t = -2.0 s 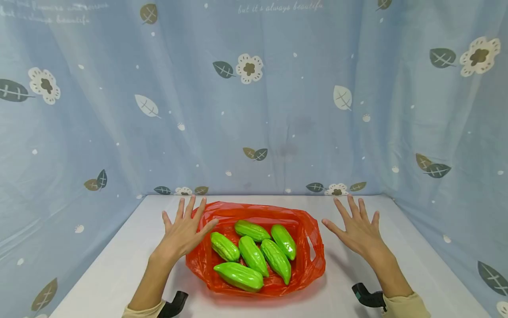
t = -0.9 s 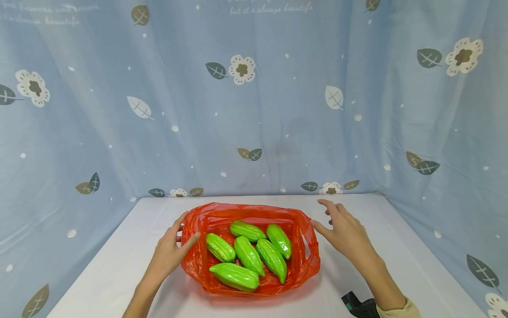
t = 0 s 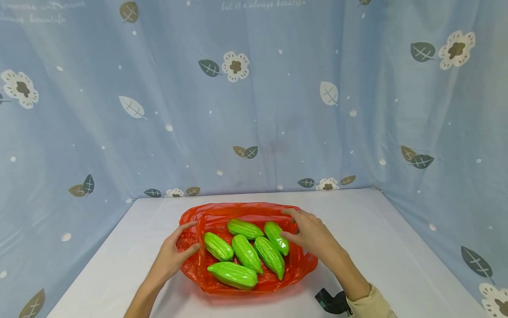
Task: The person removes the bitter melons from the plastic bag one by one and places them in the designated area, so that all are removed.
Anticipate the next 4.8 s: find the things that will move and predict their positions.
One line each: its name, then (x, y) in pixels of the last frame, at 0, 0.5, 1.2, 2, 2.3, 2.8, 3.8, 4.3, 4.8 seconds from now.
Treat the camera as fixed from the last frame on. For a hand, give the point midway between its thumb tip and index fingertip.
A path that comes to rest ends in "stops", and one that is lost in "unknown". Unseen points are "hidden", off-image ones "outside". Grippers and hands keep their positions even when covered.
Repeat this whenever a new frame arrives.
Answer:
green bitter melon: (276, 238) (276, 238) (276, 238) (275, 238) (275, 238) (275, 237) (275, 236) (279, 237) (289, 234)
right hand: (281, 226) (269, 230) (269, 236) (269, 238) (269, 237) (269, 237) (269, 234) (272, 236) (283, 231)

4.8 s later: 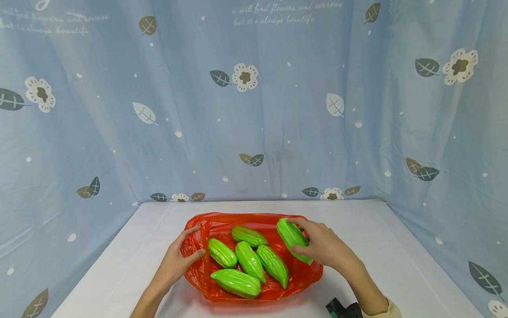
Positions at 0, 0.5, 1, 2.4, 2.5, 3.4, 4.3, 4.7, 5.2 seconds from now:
green bitter melon: (294, 241) (305, 234) (315, 227) (327, 229) stops
right hand: (288, 238) (300, 230) (310, 224) (324, 227) stops

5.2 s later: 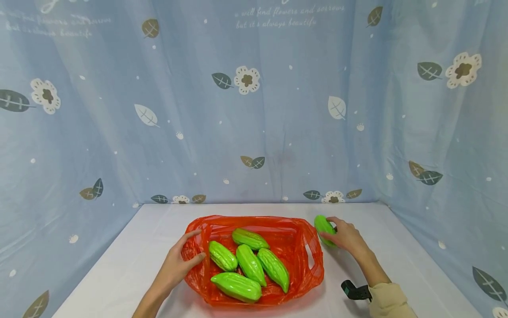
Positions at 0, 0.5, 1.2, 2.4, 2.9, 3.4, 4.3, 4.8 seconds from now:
left hand: (201, 243) (200, 243) (200, 243) (196, 241) (190, 241) stops
right hand: (325, 230) (328, 227) (324, 221) (303, 226) (296, 229) (285, 235) (270, 246) (267, 256)

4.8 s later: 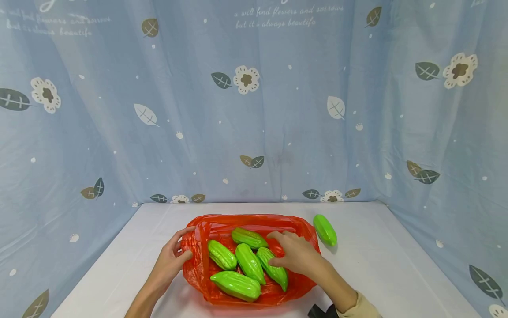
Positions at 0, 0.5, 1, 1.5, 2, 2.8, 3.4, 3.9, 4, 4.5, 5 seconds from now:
green bitter melon: (273, 268) (273, 268) (273, 267) (272, 267) (273, 266) (279, 259) (290, 250) (299, 244) (300, 244) (311, 237) (322, 231)
right hand: (266, 255) (264, 262) (264, 264) (264, 264) (265, 263) (271, 255) (282, 245) (292, 238) (294, 237) (305, 231) (317, 226)

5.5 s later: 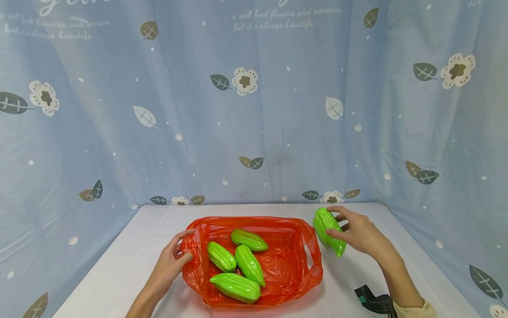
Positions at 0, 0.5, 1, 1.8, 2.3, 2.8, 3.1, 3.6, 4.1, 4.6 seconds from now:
green bitter melon: (332, 231) (342, 230) (343, 234) (345, 234) (343, 232) (341, 233) stops
right hand: (327, 225) (338, 225) (340, 228) (343, 227) (342, 226) (339, 226) (339, 227) (339, 227) stops

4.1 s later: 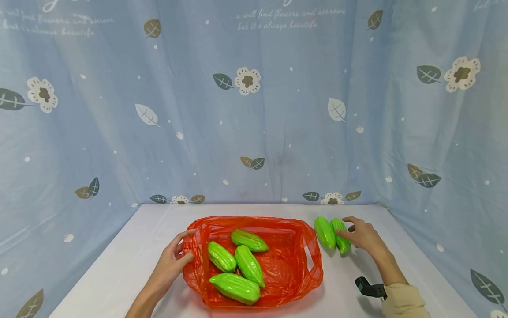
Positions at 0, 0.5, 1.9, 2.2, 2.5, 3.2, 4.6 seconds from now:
right hand: (342, 229) (343, 226) (328, 225) (325, 226) (320, 226) (301, 230) (274, 247)

